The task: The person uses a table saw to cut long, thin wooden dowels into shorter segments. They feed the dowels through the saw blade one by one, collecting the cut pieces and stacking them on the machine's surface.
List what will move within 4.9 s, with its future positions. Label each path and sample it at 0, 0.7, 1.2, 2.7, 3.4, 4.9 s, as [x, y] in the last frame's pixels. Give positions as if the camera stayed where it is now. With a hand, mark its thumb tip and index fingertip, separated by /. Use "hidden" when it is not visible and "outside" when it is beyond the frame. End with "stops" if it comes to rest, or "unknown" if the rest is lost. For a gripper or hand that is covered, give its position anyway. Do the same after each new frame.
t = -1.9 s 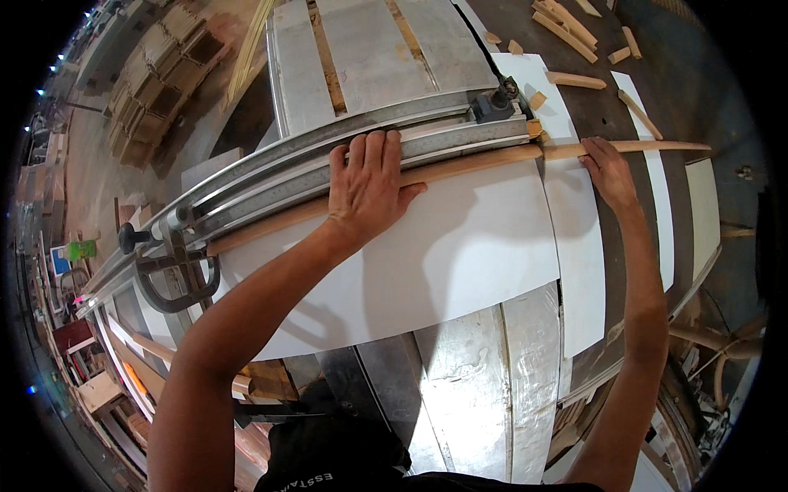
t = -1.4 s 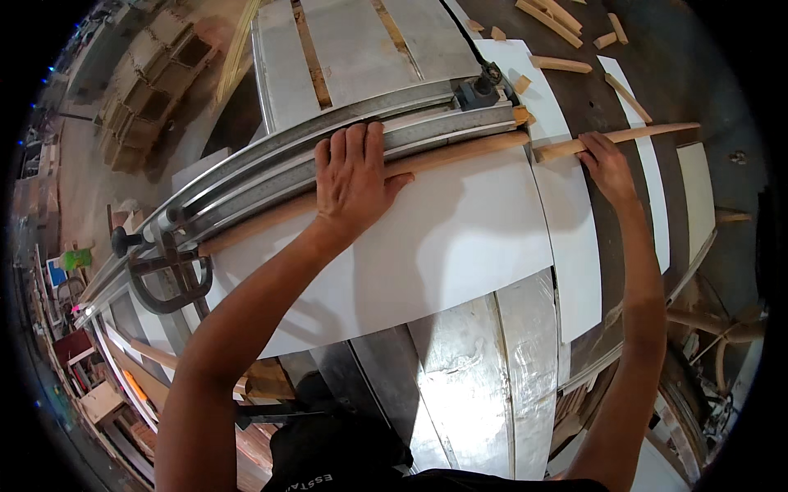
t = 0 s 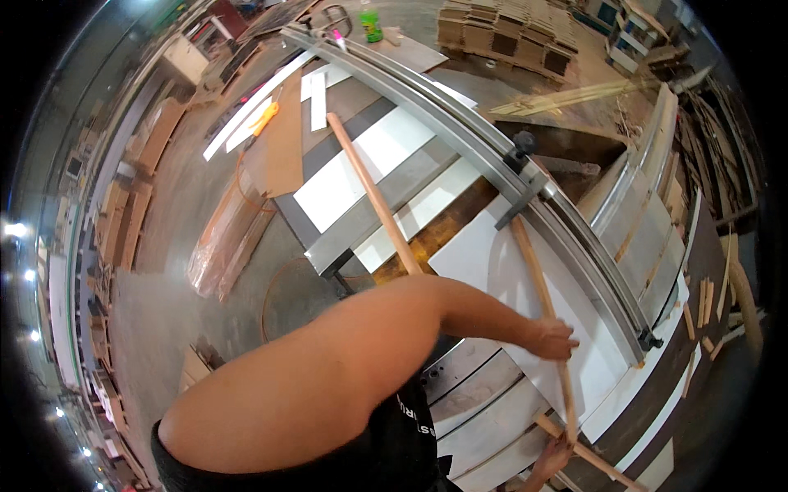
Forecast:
wooden dowel strip: [552, 326] [412, 189] [405, 177] stops
wooden dowel strip: [591, 458] [596, 432] [588, 381] [601, 332] [588, 327] [605, 337]
sliding saw table with metal fence: [536, 314] [536, 314] [536, 314] [542, 316] [543, 323] [558, 324]
left hand: [552, 358]/[557, 352] [405, 196]/[426, 192] [462, 270]/[474, 253] [582, 315]/[610, 288] [588, 327]/[608, 291] [588, 317]/[611, 285]
right hand: [557, 436]/[569, 429] [572, 399]/[575, 397] [529, 312]/[543, 303] [620, 376]/[637, 382] [630, 403]/[641, 399] [634, 400]/[645, 396]

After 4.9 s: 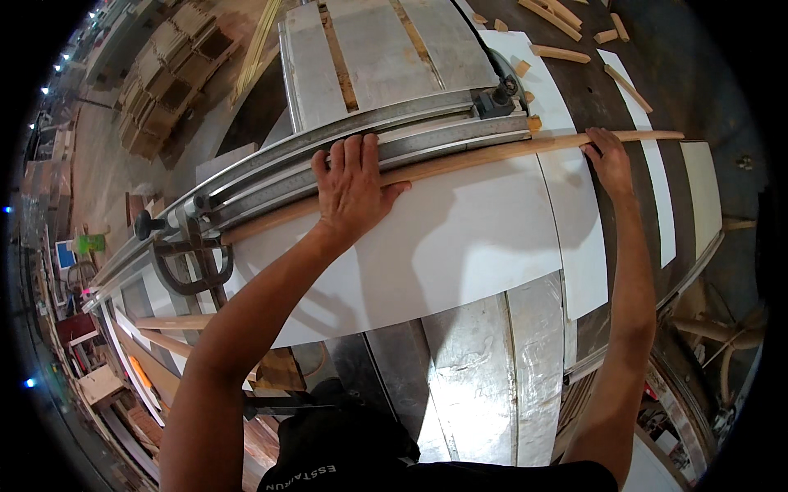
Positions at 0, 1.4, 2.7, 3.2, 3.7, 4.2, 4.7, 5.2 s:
wooden dowel strip: [462, 161] [391, 177] [374, 184] [401, 272] [375, 356] stops
wooden dowel strip: hidden [616, 138] [615, 250] [656, 365] outside hidden hidden hidden
sliding saw table with metal fence: [396, 228] [394, 225] [386, 241] [386, 216] stops
left hand: [406, 186]/[373, 137] [406, 188]/[371, 137] [394, 204]/[388, 161] [403, 281]/[418, 269] outside unknown
right hand: [586, 146]/[591, 129] [585, 150]/[590, 132] [588, 268]/[596, 244] [646, 364]/[672, 336] outside/[584, 483] outside outside outside

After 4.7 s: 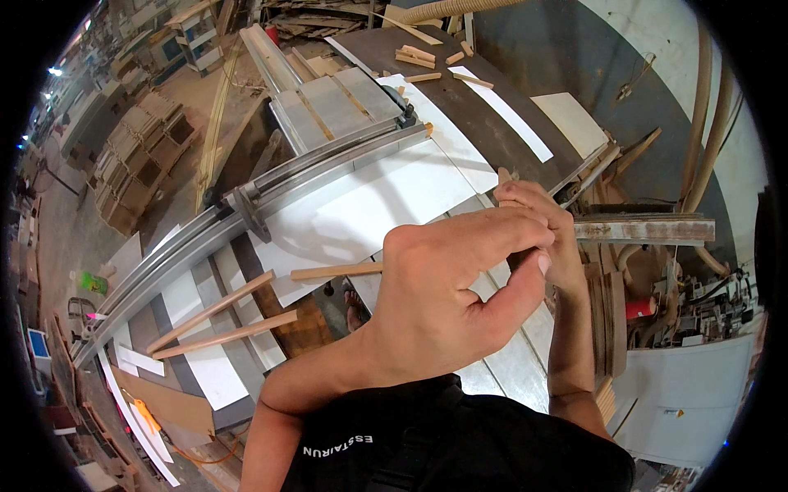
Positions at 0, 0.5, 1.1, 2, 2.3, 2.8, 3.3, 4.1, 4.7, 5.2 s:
wooden dowel strip: [511, 203] [510, 203] [396, 188] [362, 176] [365, 175] [368, 176] [370, 175] [371, 173] [371, 176] [355, 180]
left hand: [523, 259]/[540, 232] [520, 255]/[541, 227] [355, 224]/[351, 202] [335, 200]/[318, 168] [335, 198]/[319, 169] [339, 196]/[319, 169] [337, 196]/[318, 168] [338, 197]/[318, 168] [337, 199]/[318, 171] [334, 192]/[318, 170]
right hand: [505, 237]/[502, 196] [502, 228]/[500, 193] [394, 214]/[389, 190] [369, 180]/[373, 167] [405, 156]/[410, 164] [406, 158]/[406, 167] [403, 157]/[406, 164] stops

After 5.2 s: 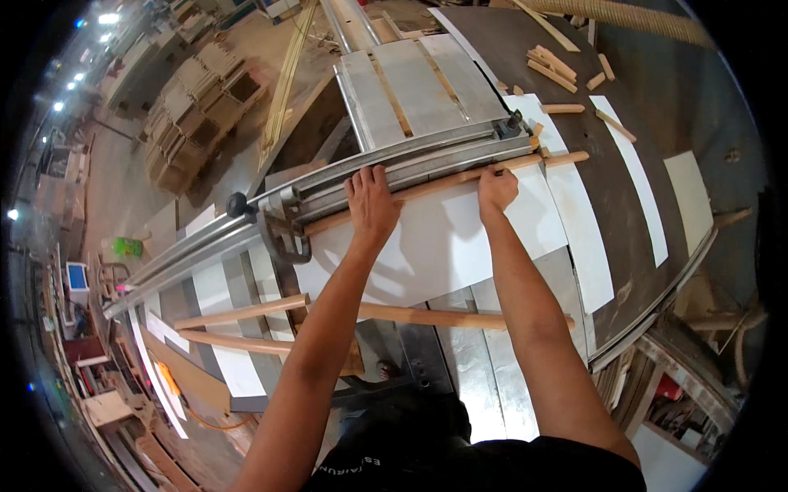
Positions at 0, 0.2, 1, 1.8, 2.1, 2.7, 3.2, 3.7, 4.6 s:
wooden dowel strip: [241, 312] [241, 312] [241, 312] [241, 312] [241, 312] [241, 312] [241, 312] [245, 311] [254, 355]
wooden dowel strip: [449, 319] [449, 319] [449, 319] [444, 323] [455, 326] [405, 358] [233, 308] [240, 327] [231, 363]
wooden dowel strip: [431, 187] [427, 188] [432, 216] [461, 302] [467, 308] [447, 319] [250, 290] [250, 309] [260, 351]
wooden dowel strip: [256, 346] [256, 346] [256, 346] [256, 346] [256, 346] [256, 346] [256, 346] [245, 324] [245, 354]
sliding saw table with metal fence: [431, 228] [427, 229] [419, 253] stops
left hand: [400, 200]/[383, 171] [402, 201]/[385, 169] [417, 228]/[409, 197] [464, 326]/[466, 311] [482, 324]/[482, 317] [442, 353]/[438, 349] [221, 326]/[200, 318] [239, 309]/[260, 312] [253, 380]/[265, 361]
right hand: [491, 165]/[496, 175] [493, 165]/[497, 173] [496, 205]/[505, 201] [531, 338]/[539, 318] [535, 345]/[541, 334] [530, 385]/[545, 372] [289, 313]/[287, 296] [287, 335]/[270, 309] [295, 433]/[308, 388]

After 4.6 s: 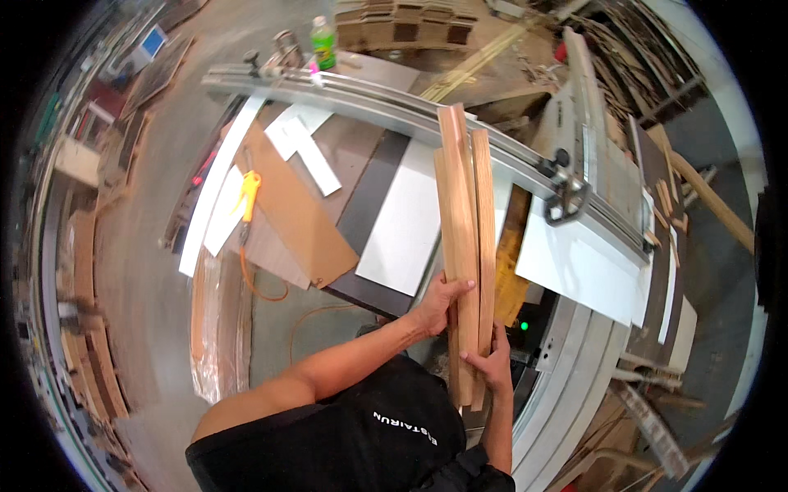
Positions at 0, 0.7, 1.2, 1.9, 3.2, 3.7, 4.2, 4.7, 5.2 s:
wooden dowel strip: [469, 258] [630, 383] [609, 401] [605, 403] [563, 450] [560, 454] [592, 441] [573, 485] [570, 482]
wooden dowel strip: [459, 252] [569, 422] [561, 428] [612, 388] [567, 438] [560, 444] [557, 451] [545, 477] [543, 473]
wooden dowel strip: [485, 258] [568, 452] [551, 469] [609, 421] [574, 460] [574, 463] [548, 479] outside outside
wooden dowel strip: [447, 252] [509, 455] [509, 462] [551, 434] [525, 462] [522, 466] [517, 473] [547, 480] [546, 479]
left hand: [471, 281]/[472, 270] [553, 475]/[573, 443] [547, 481]/[568, 459] [615, 431]/[639, 388] [616, 457]/[627, 452] [611, 467]/[625, 461] [625, 453]/[636, 443] [634, 475]/[640, 468] [641, 467]/[636, 465]
right hand: [460, 353]/[485, 313] [461, 461]/[488, 459] [456, 469]/[484, 454] [474, 460]/[508, 460] [470, 464]/[496, 469] [467, 462]/[490, 466] [449, 469]/[466, 460] outside/[461, 475] outside/[457, 475]

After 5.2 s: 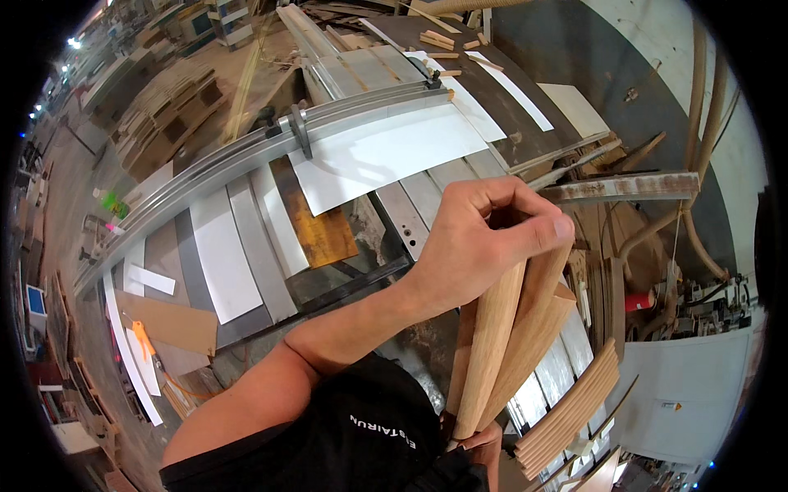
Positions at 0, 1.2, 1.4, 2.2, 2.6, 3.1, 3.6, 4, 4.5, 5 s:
wooden dowel strip: [527, 322] [546, 374] [549, 381] [558, 363] [552, 366] [545, 356] stops
wooden dowel strip: [465, 344] [549, 365] [547, 373] [538, 352] stops
wooden dowel strip: [542, 338] [562, 388] [563, 394] [576, 375] [573, 375] [573, 375] [572, 372] [571, 371] [565, 360] [562, 361]
wooden dowel strip: [490, 344] [572, 369] [575, 378] [569, 384] [569, 384] [569, 384] [569, 384] [569, 384] [569, 384] [562, 386]
left hand: [555, 217]/[553, 224] [539, 399]/[529, 390] [545, 384]/[539, 375] [533, 361]/[537, 346] [531, 351]/[545, 338] [532, 361]/[542, 339] [533, 372]/[550, 350] [537, 366]/[552, 348] [536, 373]/[552, 347] [531, 378]/[552, 348]
right hand: [463, 451]/[449, 409] [517, 397]/[522, 396] [536, 387]/[540, 394] [522, 391]/[535, 394] [512, 392]/[531, 393] [516, 377]/[527, 375] [516, 399]/[530, 403] [517, 402]/[525, 399] [514, 402]/[521, 395] [525, 406]/[536, 406]

